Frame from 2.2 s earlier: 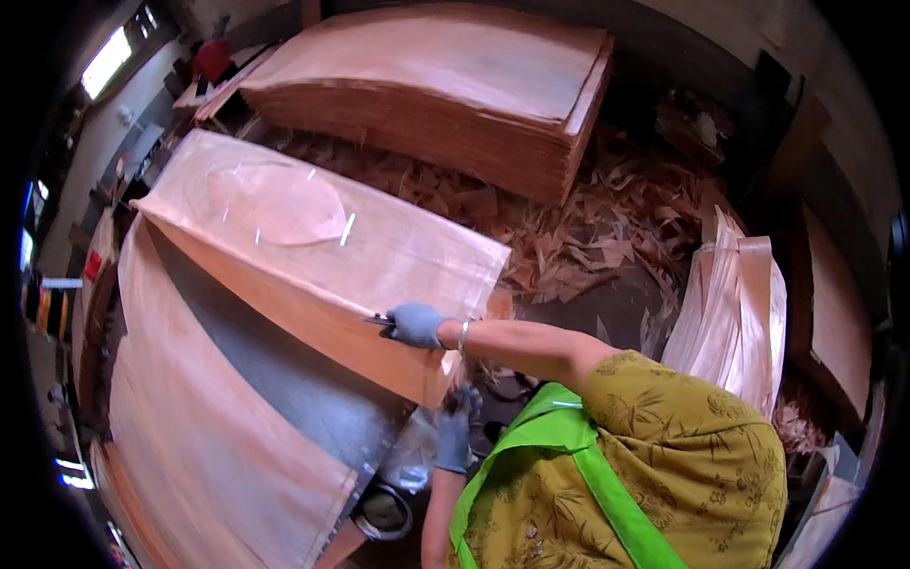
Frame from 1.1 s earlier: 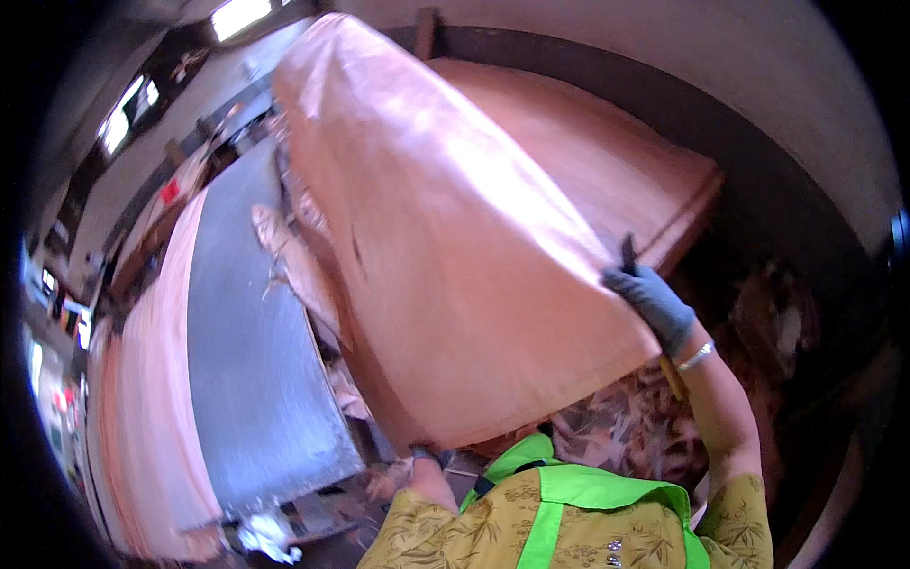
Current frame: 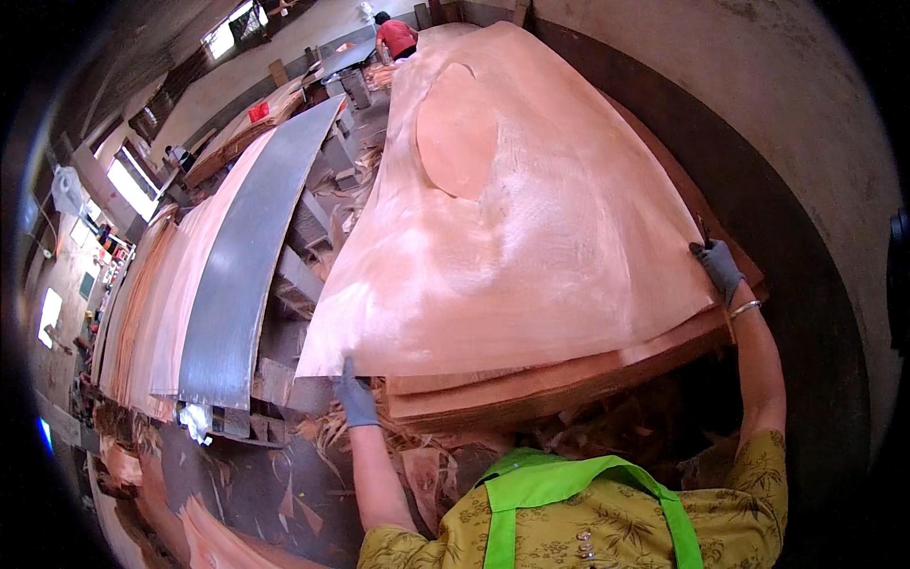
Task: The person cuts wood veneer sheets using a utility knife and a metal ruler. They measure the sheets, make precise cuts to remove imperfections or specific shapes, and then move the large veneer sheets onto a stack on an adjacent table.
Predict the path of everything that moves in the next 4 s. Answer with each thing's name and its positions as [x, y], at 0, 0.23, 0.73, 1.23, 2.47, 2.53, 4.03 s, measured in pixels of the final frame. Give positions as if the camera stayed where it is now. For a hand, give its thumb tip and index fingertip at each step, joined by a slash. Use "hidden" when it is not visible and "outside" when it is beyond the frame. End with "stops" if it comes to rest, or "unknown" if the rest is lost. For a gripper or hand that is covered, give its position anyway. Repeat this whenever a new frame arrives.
large veneer sheet with oval patch: [512, 235] [530, 229] [540, 233] [547, 227] [541, 255] [545, 259] [560, 238]
utility knife: [704, 235] [721, 230] [720, 239] [719, 262] [706, 291] [710, 291] hidden
left hand: [345, 360]/[347, 350] [392, 364]/[387, 355] [400, 373]/[401, 367] [424, 391]/[423, 390] [424, 389]/[430, 388] [434, 386]/[440, 384] [587, 375]/[573, 349]
right hand: [690, 245]/[691, 253] [707, 239]/[712, 241] [717, 247]/[726, 244] [715, 267]/[723, 269] [702, 293]/[702, 289] [707, 296]/[707, 293] [731, 367]/[734, 362]

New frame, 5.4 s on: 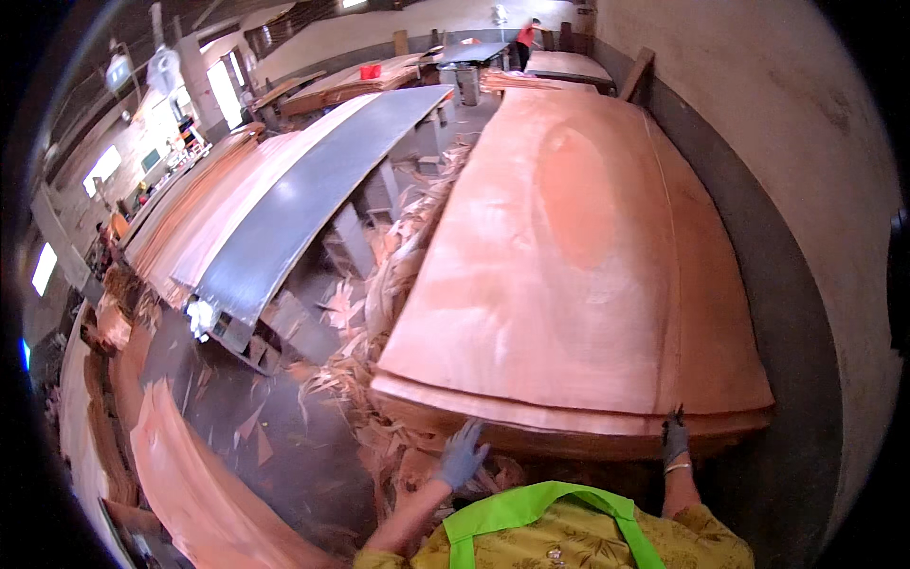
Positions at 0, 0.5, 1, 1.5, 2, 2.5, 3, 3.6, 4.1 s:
large veneer sheet with splits: [249, 199] [249, 199] [249, 199] [249, 199] [249, 199] [249, 199] [197, 238] [212, 243] [202, 240]
long thin bamboo stick: [673, 263] [497, 229] [272, 223] [213, 271] [187, 278] [204, 276] [186, 250] [194, 237] [198, 235]
utility knife: [678, 415] [515, 349] [300, 290] [216, 315] [192, 310] [203, 291] [204, 276] [211, 294] [200, 282]
left hand: [484, 449]/[477, 424] [354, 510]/[337, 497] [246, 424]/[241, 418] [201, 392]/[203, 388] [168, 358]/[169, 362] [159, 361]/[161, 362] [159, 303]/[161, 306] [166, 292]/[168, 295] [172, 289]/[175, 292]
right hand: [670, 407]/[665, 420] [500, 354]/[504, 363] [291, 299]/[294, 307] [212, 324]/[215, 330] [190, 317]/[192, 319] [199, 292]/[200, 296] [200, 277]/[204, 282] [208, 295]/[212, 292] [197, 285]/[201, 287]

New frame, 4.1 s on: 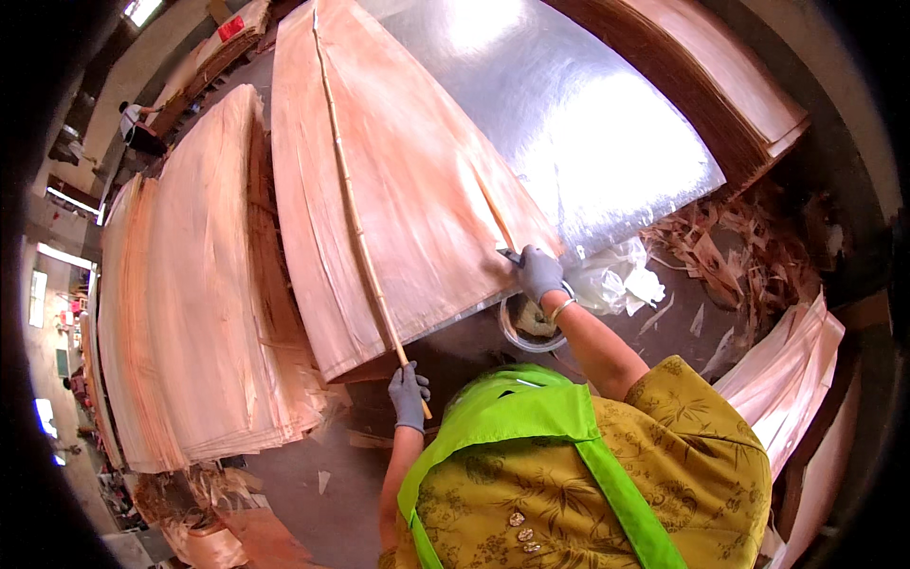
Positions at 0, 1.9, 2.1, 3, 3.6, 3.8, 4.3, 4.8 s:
large veneer sheet with splits: [398, 199] [304, 260] [306, 262] [317, 234] [322, 253] [328, 248] [327, 255] [325, 262]
long thin bamboo stick: [351, 213] [417, 299] [387, 279] [360, 192] [387, 204] [397, 208] [417, 217] [398, 225]
utility knife: [510, 256] [367, 222] [317, 172] [281, 107] [312, 122] [306, 125] [348, 119] [332, 130]
left hand: [408, 365]/[417, 364] [396, 379]/[409, 373] [373, 375]/[390, 369] [306, 358]/[307, 351] [353, 371]/[356, 365] [374, 370]/[366, 358] [341, 346]/[344, 347] [307, 343]/[313, 345]
right hand: [518, 264]/[529, 259] [364, 240]/[377, 246] [324, 197]/[339, 200] [290, 144]/[321, 138] [312, 158]/[351, 150] [311, 160]/[340, 152] [344, 154]/[371, 129] [320, 170]/[373, 149]

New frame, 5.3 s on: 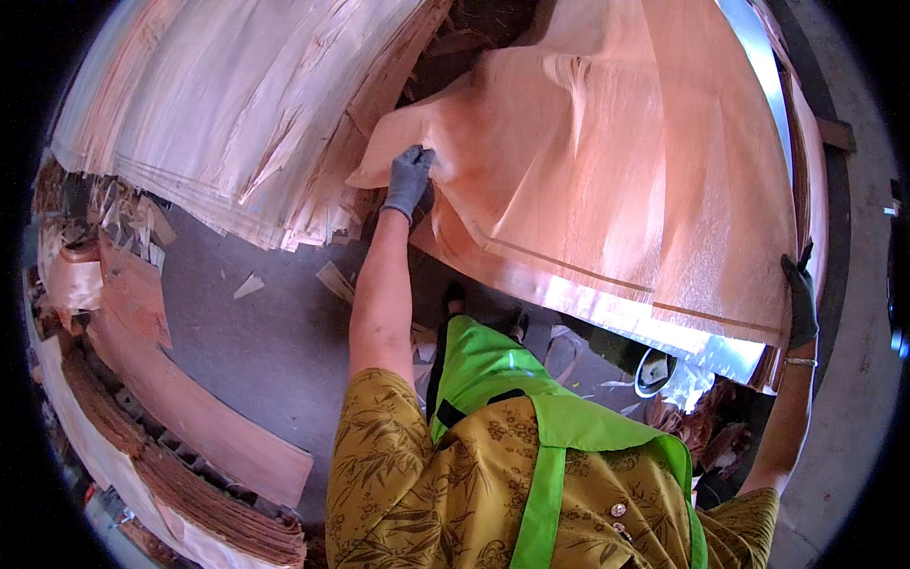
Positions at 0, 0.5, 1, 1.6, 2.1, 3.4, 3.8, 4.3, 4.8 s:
large veneer sheet with splits: [604, 171] [616, 170] [662, 131] [747, 241] [749, 216] [750, 237] [757, 230] [734, 215] [737, 220]
long thin bamboo stick: hidden hidden hidden hidden hidden hidden hidden [729, 356] [748, 367]
utility knife: [806, 255] [813, 259] [819, 280] [795, 371] [800, 359] [752, 359] [743, 359] [720, 389] [719, 426]
left hand: [432, 152]/[429, 154] [427, 116]/[432, 119] [477, 70]/[482, 71] [683, 406]/[676, 377] [672, 322]/[669, 314] [686, 312]/[662, 302] [692, 310]/[684, 302] [693, 307]/[681, 303] [697, 307]/[691, 305]
right hand: [787, 258]/[772, 256] [788, 265]/[781, 269] [801, 281]/[796, 281] [785, 371]/[782, 375] [794, 361]/[791, 360] [749, 361]/[752, 361] [740, 365]/[741, 362] [719, 393]/[718, 389] [717, 425]/[717, 424]

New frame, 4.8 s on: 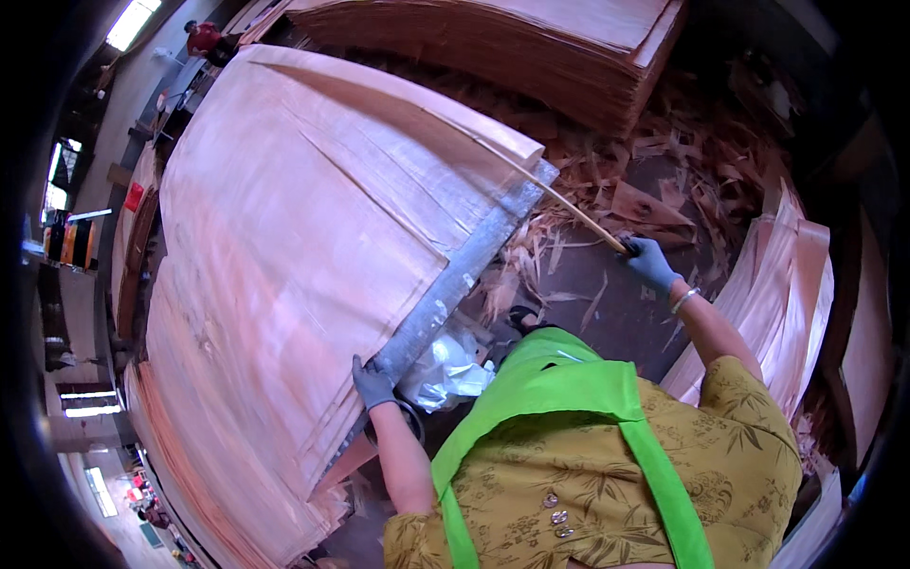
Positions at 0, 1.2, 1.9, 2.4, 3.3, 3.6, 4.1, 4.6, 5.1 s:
large veneer sheet with splits: [313, 235] [339, 221] [366, 182] stops
long thin bamboo stick: [526, 174] [478, 134] [616, 75] [579, 13] stops
utility knife: [627, 248] [645, 247] [707, 174] [685, 55] [638, 229] [637, 224] [629, 222] [633, 214] [627, 195]
triangular veneer scrap with knot hole: [651, 212] [651, 212] [651, 212] [651, 212] [651, 212] [651, 212] [639, 208] [641, 206] [621, 191]
left hand: [353, 357]/[362, 350] [415, 265]/[388, 253] [410, 226]/[390, 215] [469, 183]/[450, 172] [473, 199]/[448, 199] unknown
right hand: [619, 259]/[623, 252] [644, 257]/[644, 248] [700, 176]/[707, 175] [686, 58]/[685, 50] [628, 225]/[625, 228] [627, 222]/[625, 224] [622, 230]/[621, 227] [631, 220]/[633, 212] [639, 222]/[622, 202]

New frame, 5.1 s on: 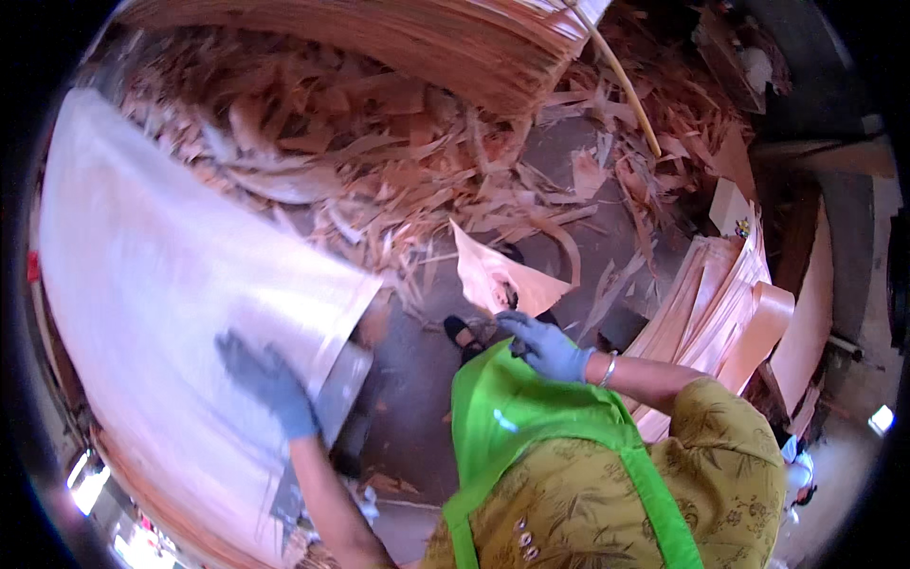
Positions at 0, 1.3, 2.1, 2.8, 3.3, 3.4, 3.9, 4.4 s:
utility knife: [512, 299] [274, 416] [198, 415] [250, 396] [254, 412] [255, 407] [247, 403] [194, 372]
triangular veneer scrap with knot hole: [502, 284] [169, 567] [172, 445] [209, 420] [213, 427] [210, 428] [224, 409] [235, 417]
left hand: [267, 343]/[230, 331] [169, 568]/[159, 553] [221, 476]/[218, 464] [253, 462]/[258, 458] [269, 466]/[273, 468] [259, 469]/[253, 471] [228, 394]/[206, 378] [200, 378]/[169, 366]
right hand: [524, 352]/[501, 320] [278, 461]/[249, 385] [194, 429]/[218, 415] [259, 414]/[268, 402] [268, 422]/[273, 411] [271, 419]/[275, 407] [263, 418]/[253, 401] [208, 386]/[212, 371]

